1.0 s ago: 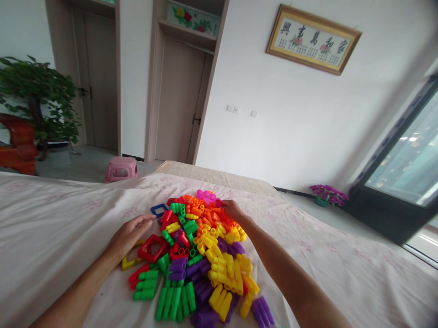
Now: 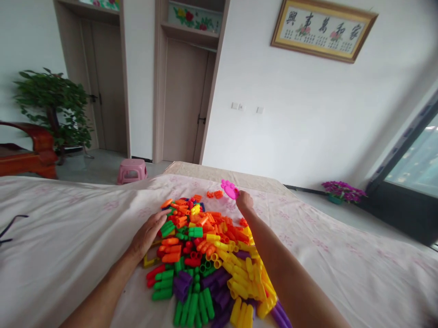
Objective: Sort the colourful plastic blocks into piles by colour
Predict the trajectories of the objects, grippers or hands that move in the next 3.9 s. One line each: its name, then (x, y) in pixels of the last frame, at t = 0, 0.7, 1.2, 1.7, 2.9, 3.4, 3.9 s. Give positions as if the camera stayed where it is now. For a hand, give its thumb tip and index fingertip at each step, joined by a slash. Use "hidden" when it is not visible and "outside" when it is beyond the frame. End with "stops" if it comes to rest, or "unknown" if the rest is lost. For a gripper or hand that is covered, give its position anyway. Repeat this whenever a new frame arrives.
pink paw-shaped toy scoop: (230, 190) (206, 200) (266, 222) (232, 218) (314, 270) (262, 252) (212, 235)
pile of colourful plastic blocks: (205, 255) (206, 260) (208, 261) (198, 253) (179, 254) (180, 256) (165, 253)
left hand: (165, 216)/(171, 211) (166, 219)/(170, 211) (242, 325)/(249, 277) (236, 305)/(244, 279) (127, 232)/(132, 223) (118, 233)/(131, 224) (107, 226)/(122, 218)
right hand: (237, 193)/(236, 197) (227, 209)/(222, 211) (276, 239)/(272, 239) (242, 249)/(233, 249) (331, 306)/(325, 283) unknown

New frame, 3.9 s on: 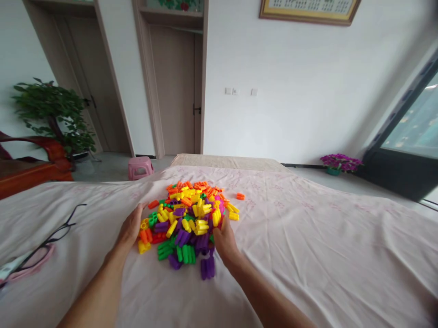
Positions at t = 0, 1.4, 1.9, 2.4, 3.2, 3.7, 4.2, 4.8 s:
pink paw-shaped toy scoop: (219, 204) (219, 185) (193, 192) (228, 198) (195, 182) (189, 172) (204, 174) (200, 187)
pile of colourful plastic blocks: (186, 220) (182, 226) (174, 235) (173, 239) (178, 234) (176, 238) (178, 237) (184, 245)
left hand: (140, 207)/(148, 203) (181, 186)/(179, 184) (176, 186)/(176, 188) (153, 193)/(161, 194) (153, 195)/(159, 191) (153, 195)/(159, 191) (157, 194)/(162, 191) (178, 179)/(189, 181)
right hand: (216, 231)/(214, 212) (228, 195)/(225, 195) (208, 209)/(202, 205) (242, 206)/(238, 208) (208, 185)/(205, 186) (199, 176)/(196, 177) (215, 180)/(212, 181) (215, 196)/(211, 200)

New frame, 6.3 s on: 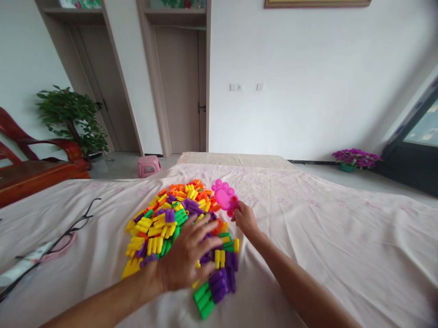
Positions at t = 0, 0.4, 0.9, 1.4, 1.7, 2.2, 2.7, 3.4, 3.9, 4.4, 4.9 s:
pink paw-shaped toy scoop: (224, 196) (225, 203) (209, 186) (219, 191) (205, 188) (222, 187) (216, 194) (218, 196) (212, 196) (217, 170) (205, 179)
pile of colourful plastic blocks: (178, 232) (179, 226) (174, 228) (177, 225) (178, 224) (177, 226) (185, 222) (186, 223) (190, 217) (191, 215) (192, 214)
left hand: (209, 261)/(220, 241) (216, 274)/(222, 265) (179, 199)/(185, 196) unknown
right hand: (237, 212)/(232, 212) (238, 222)/(234, 223) (220, 207)/(217, 206) (226, 205)/(223, 204) (211, 206)/(208, 206) (230, 198)/(226, 201) (223, 209)/(219, 208) (227, 212)/(222, 211) (223, 212)/(219, 213) (228, 179)/(224, 177) (215, 185)/(214, 187)

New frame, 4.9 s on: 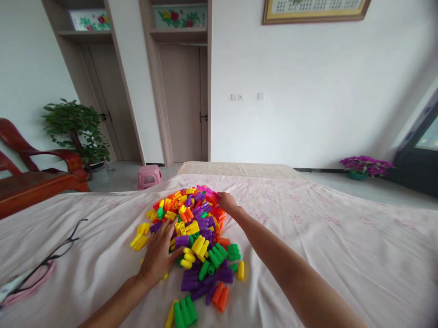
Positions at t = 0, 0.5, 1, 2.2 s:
pink paw-shaped toy scoop: (207, 193) (222, 202) (238, 201) (231, 210)
left hand: (182, 246)/(176, 220) (215, 312)/(230, 280) (196, 220)/(197, 213) (150, 221)/(155, 215)
right hand: (218, 200)/(217, 203) (236, 208)/(233, 211) (250, 215)/(245, 217) (243, 225)/(238, 226)

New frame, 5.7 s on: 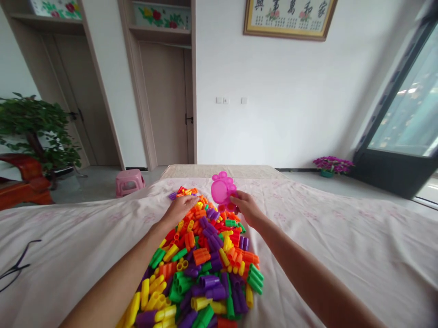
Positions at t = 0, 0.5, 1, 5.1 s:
pink paw-shaped toy scoop: (222, 190) (195, 190) (176, 190) hidden
pile of colourful plastic blocks: (195, 264) (193, 262) (199, 251) (194, 270)
right hand: (230, 198)/(230, 201) (227, 210)/(222, 206) (249, 232)/(240, 229) (234, 243)/(239, 242)

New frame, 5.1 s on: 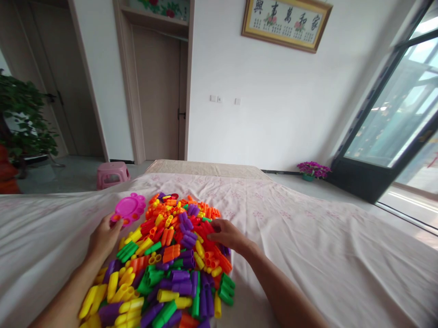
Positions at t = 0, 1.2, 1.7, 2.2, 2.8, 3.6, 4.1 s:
right hand: (210, 238)/(215, 237) (214, 216)/(217, 225) (211, 217)/(218, 227) (211, 213)/(212, 220) (225, 213)/(221, 208) (232, 213)/(225, 209) (219, 215)/(217, 210)

